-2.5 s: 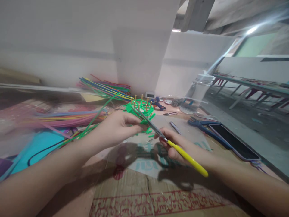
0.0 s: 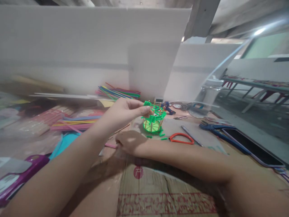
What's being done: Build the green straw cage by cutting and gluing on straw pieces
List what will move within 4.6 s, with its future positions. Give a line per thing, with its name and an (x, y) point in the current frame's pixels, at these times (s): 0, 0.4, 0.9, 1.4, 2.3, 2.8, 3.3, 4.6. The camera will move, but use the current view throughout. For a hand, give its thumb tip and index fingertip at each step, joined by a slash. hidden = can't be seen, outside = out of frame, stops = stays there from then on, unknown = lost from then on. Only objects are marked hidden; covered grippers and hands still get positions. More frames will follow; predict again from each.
scissors with red and yellow handles: (171, 140) (171, 140) (171, 140) (171, 140) (171, 140) (173, 149) (175, 151) (175, 151)
short green straw piece: (149, 105) (162, 117) (166, 125) (162, 124) (161, 133) (157, 135) hidden hidden
left hand: (152, 109)/(151, 115) (163, 117)/(159, 123) (171, 129)/(166, 136) (166, 128)/(161, 133) (161, 137)/(157, 142) (155, 136)/(153, 141) (156, 136)/(152, 142) (156, 136)/(152, 139)
right hand: (119, 147)/(119, 146) (166, 127)/(170, 130) (168, 127)/(172, 131) (190, 121)/(186, 119) (178, 130)/(177, 132) (171, 150)/(170, 147) (176, 133)/(174, 136) (186, 101)/(187, 106)

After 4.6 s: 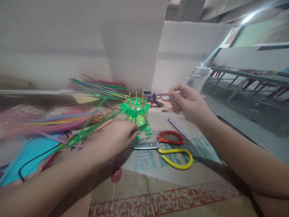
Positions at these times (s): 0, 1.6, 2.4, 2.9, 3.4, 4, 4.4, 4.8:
left hand: (138, 132)/(135, 136) (137, 132)/(133, 137) (137, 131)/(134, 135) (142, 140)/(138, 146) (143, 139)/(140, 144) (145, 147)/(143, 150) (145, 133)/(143, 138) (141, 133)/(141, 137)
right hand: (167, 91)/(169, 97) (143, 103)/(138, 100) (139, 105)/(136, 106) (151, 85)/(149, 88) (184, 82)/(186, 87) (181, 94)/(184, 99) unknown

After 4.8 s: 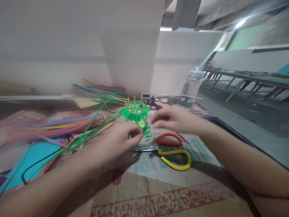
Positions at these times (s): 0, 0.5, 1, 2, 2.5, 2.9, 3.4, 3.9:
blue hot glue gun: (153, 103) (153, 103) (154, 101) (165, 117) (162, 118) (160, 120) (158, 118) (158, 118)
left hand: (140, 136)/(140, 139) (143, 136)/(143, 139) (114, 107)/(113, 106) (122, 114)/(119, 116) unknown
right hand: (153, 125)/(153, 127) (161, 109)/(161, 108) (150, 108)/(153, 106) (162, 123)/(163, 124) (160, 124)/(164, 125) (158, 126)/(163, 128) (156, 123)/(162, 124) (156, 123)/(163, 123)

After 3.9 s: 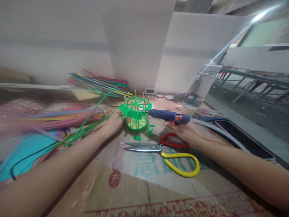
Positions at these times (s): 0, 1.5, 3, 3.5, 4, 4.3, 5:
blue hot glue gun: (168, 116) (170, 117) hidden (187, 123) (169, 115) (151, 104) (159, 117)
green straw cage with wooden sticks: (136, 113) (136, 113) (142, 113) stops
left hand: (127, 116)/(126, 119) (126, 117)/(124, 119) (126, 133)/(122, 136) (158, 141)/(158, 133) (171, 133)/(165, 128) (160, 123)/(156, 118) (164, 135)/(162, 131)
right hand: (161, 121)/(169, 122) (164, 122)/(163, 124) unknown

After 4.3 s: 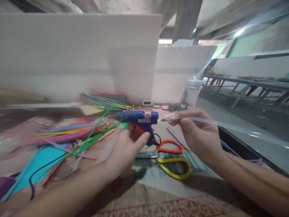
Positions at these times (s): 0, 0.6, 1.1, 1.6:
blue hot glue gun: (138, 119) (143, 126) (143, 125) (163, 123)
left hand: (150, 131)/(148, 128) (154, 141)/(153, 138) (155, 140)/(155, 137) (159, 147)/(161, 147)
right hand: (180, 119)/(180, 115) (178, 113)/(179, 120) (161, 143)/(153, 131) (158, 130)/(154, 133)

